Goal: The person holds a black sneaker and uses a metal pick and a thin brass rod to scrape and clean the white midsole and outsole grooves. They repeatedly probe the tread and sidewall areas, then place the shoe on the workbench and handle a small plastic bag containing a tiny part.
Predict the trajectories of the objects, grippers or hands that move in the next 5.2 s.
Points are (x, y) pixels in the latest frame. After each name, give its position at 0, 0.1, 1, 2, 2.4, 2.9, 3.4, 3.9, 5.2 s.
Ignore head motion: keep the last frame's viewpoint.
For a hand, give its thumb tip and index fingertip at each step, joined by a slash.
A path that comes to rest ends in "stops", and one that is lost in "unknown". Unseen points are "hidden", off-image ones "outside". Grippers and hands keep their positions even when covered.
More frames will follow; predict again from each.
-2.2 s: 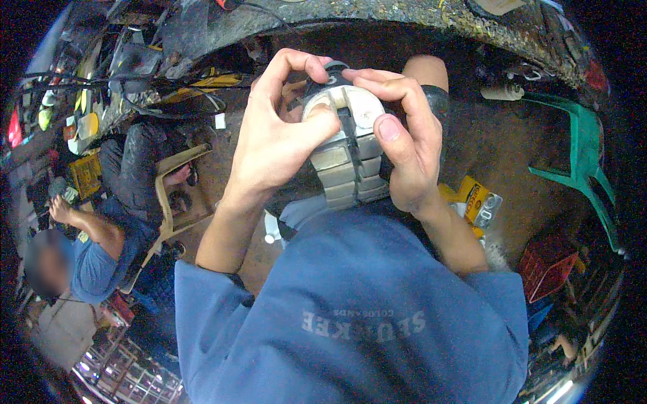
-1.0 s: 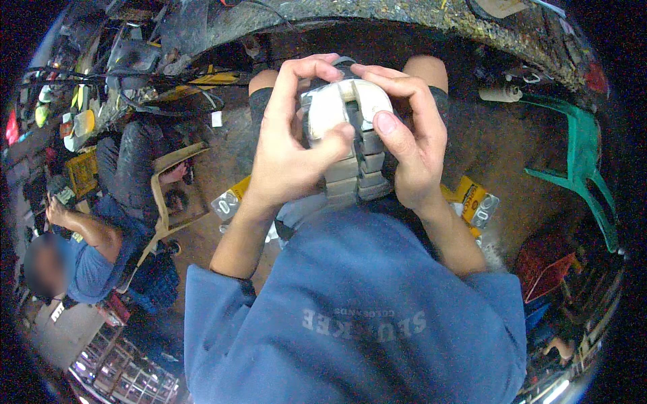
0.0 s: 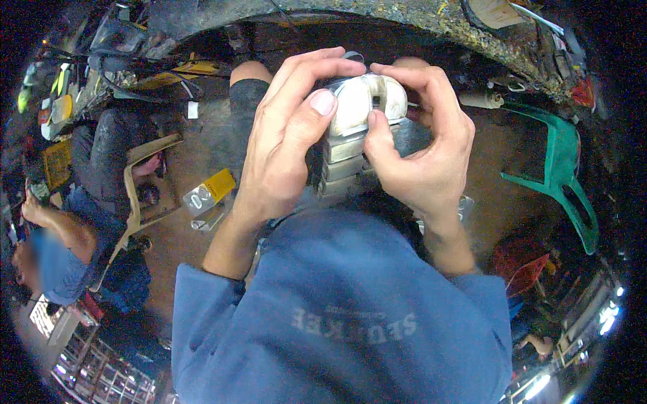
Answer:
black sneaker with white sole: (360, 126) (363, 126) (357, 132) (318, 128) (325, 131) (329, 131) (330, 134) (334, 135) (344, 133)
left hand: (332, 105)/(352, 69) (340, 107)/(355, 70) (313, 88)/(348, 71) (257, 81)/(279, 76) (264, 83)/(283, 76) (272, 86)/(285, 77) (273, 84)/(286, 78) (282, 81)/(294, 78) (288, 75)/(299, 76)
right hand: (382, 115)/(386, 77) (384, 117)/(390, 76) (370, 136)/(383, 73) (305, 168)/(342, 84) (316, 167)/(351, 89) (328, 167)/(349, 90) (340, 160)/(348, 90) (356, 149)/(356, 98) (332, 151)/(383, 93)

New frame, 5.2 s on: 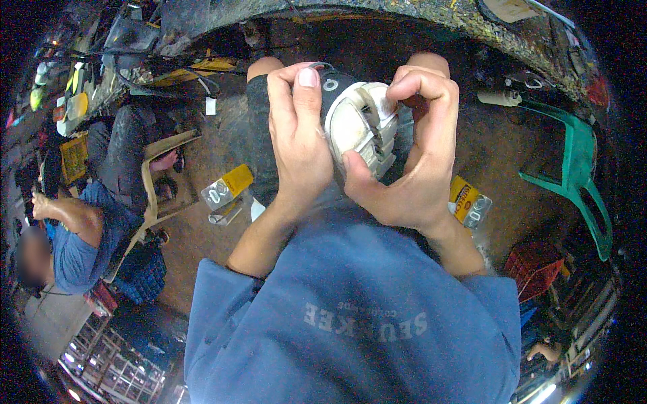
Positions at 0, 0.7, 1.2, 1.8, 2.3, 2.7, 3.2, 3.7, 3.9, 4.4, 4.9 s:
black sneaker with white sole: (358, 126) (365, 128) (366, 128) (372, 127) (372, 130) (372, 131) (372, 130) (360, 127) (349, 117) (340, 108) (340, 108)
left hand: (301, 69)/(313, 71) (311, 74)/(317, 74) (314, 75)/(320, 73) (323, 78)/(326, 77) (325, 80)/(329, 80) (326, 80)/(329, 78) (331, 80)/(333, 78) (314, 64)/(319, 70) (302, 59)/(310, 67) (289, 67)/(303, 66) (292, 55)/(306, 56)
right hand: (346, 145)/(396, 85) (357, 137)/(399, 80) (364, 134)/(402, 80) (369, 133)/(403, 83) (371, 132)/(396, 86) (375, 134)/(391, 83) (379, 125)/(392, 91) (368, 139)/(385, 76) (340, 160)/(347, 103) (322, 171)/(323, 116) (324, 157)/(329, 108)

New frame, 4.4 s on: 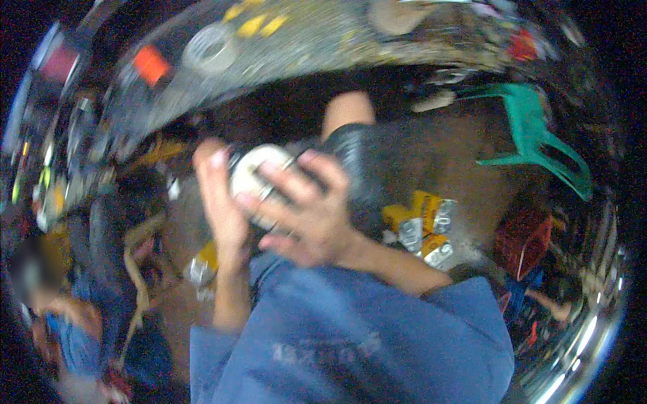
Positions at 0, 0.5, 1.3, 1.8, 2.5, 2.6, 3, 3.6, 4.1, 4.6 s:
black sneaker with white sole: (265, 184) (267, 182) (295, 177) (317, 140) (303, 125) (302, 127) (301, 125) (297, 146) (280, 183) (282, 182)
pointed metal pick: hidden hidden hidden hidden hidden hidden hidden (519, 4) (535, 60) (466, 80)
left hand: (217, 159)/(231, 150) (217, 146)/(231, 140) (264, 173)/(249, 113) (305, 120)/(269, 87) (288, 110)/(238, 92) (278, 108)/(232, 94) (279, 108)/(236, 91) (273, 143)/(242, 99) (256, 186)/(243, 123) (252, 182)/(240, 119)
right hand: (260, 243)/(248, 199) (263, 229)/(250, 191) (501, 77)/(487, 85) outside (499, 3)/(502, 6) (498, 4)/(500, 7) outside/(505, 3) (526, 9)/(526, 12) (545, 79)/(526, 63) (484, 93)/(473, 94)

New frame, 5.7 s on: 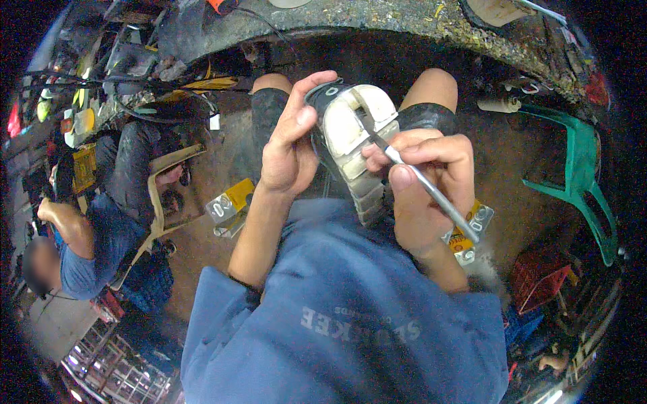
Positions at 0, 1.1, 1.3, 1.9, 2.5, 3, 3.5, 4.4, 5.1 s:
pointed metal pick: (420, 180) (400, 215) (401, 216) (399, 221) (398, 224) (398, 225) (401, 226) (399, 223) (395, 227)
left hand: (306, 111)/(329, 75) (312, 136)/(299, 91) (313, 138)/(297, 92) (314, 145)/(297, 96) (314, 149)/(303, 97) (315, 149)/(302, 97) (319, 151)/(299, 97) (317, 146)/(300, 97) (316, 144)/(301, 98)
right hand: (389, 163)/(405, 145) (367, 184)/(383, 166) (366, 187)/(380, 167) (362, 188)/(379, 170) (364, 186)/(378, 172) (364, 186)/(378, 171) (358, 181)/(371, 164) (364, 183)/(378, 170) (360, 190)/(374, 178)

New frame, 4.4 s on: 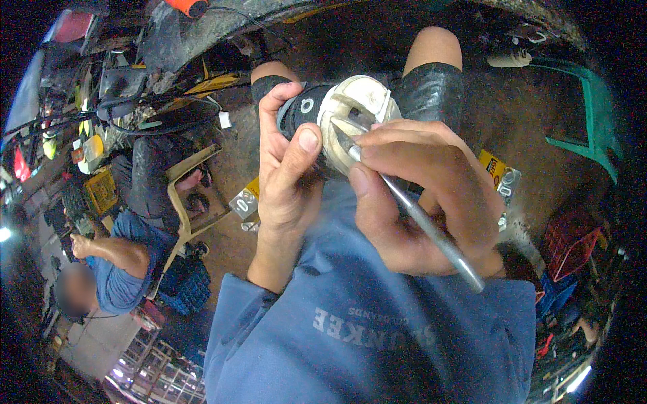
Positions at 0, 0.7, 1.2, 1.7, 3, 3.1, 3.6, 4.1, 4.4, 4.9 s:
black sneaker with white sole: (344, 123) (345, 124) (343, 124) (346, 125) (346, 132) (345, 131) (347, 132) (350, 137) (351, 140) (356, 139)
pointed metal pick: (406, 203) (404, 208) (402, 204) (399, 205) (402, 208) (404, 206) (416, 207) (418, 170) (421, 161) (456, 118)
left hand: (306, 128)/(286, 81) (305, 126)/(286, 81) (303, 123)/(290, 79) (311, 144)/(313, 110) (312, 144)/(312, 116) (307, 142)/(310, 121) (318, 152)/(310, 152) (329, 152)/(307, 158) (328, 155)/(303, 162) (353, 172)/(304, 161)
right hand: (363, 161)/(370, 144) (360, 169)/(369, 155) (357, 169)/(364, 156) (354, 172)/(360, 159) (356, 175)/(362, 159) (360, 172)/(365, 155) (368, 176)/(378, 152) (341, 159)/(393, 115) (348, 150)/(395, 101) (412, 66)/(389, 48)

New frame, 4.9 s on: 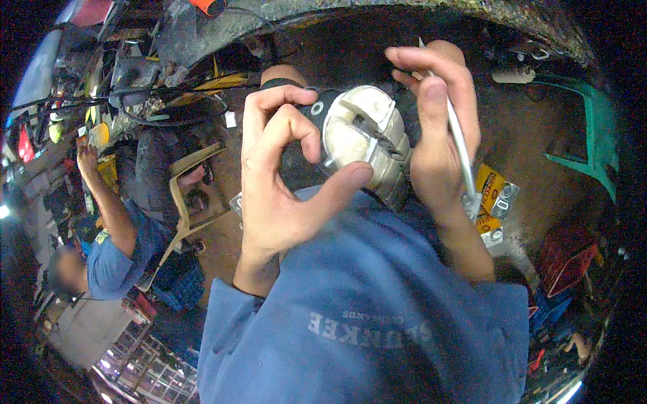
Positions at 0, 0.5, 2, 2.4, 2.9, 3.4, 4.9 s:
black sneaker with white sole: (359, 141) (370, 126) (373, 131) (381, 127) (381, 125) (381, 132) (375, 125)
pointed metal pick: (453, 125) (446, 141) outside outside hidden hidden hidden
left hand: (355, 173)/(308, 159) (371, 126)/(332, 110) (366, 119)/(350, 73) (378, 124)/(363, 77) (378, 120)/(370, 79) (375, 126)/(371, 85) (314, 114)/(365, 76)
right hand: (415, 75)/(394, 58) (405, 88)/(393, 73) outside (382, 110)/(378, 70) (383, 108)/(383, 73) (383, 112)/(385, 80) (376, 153)/(366, 107)

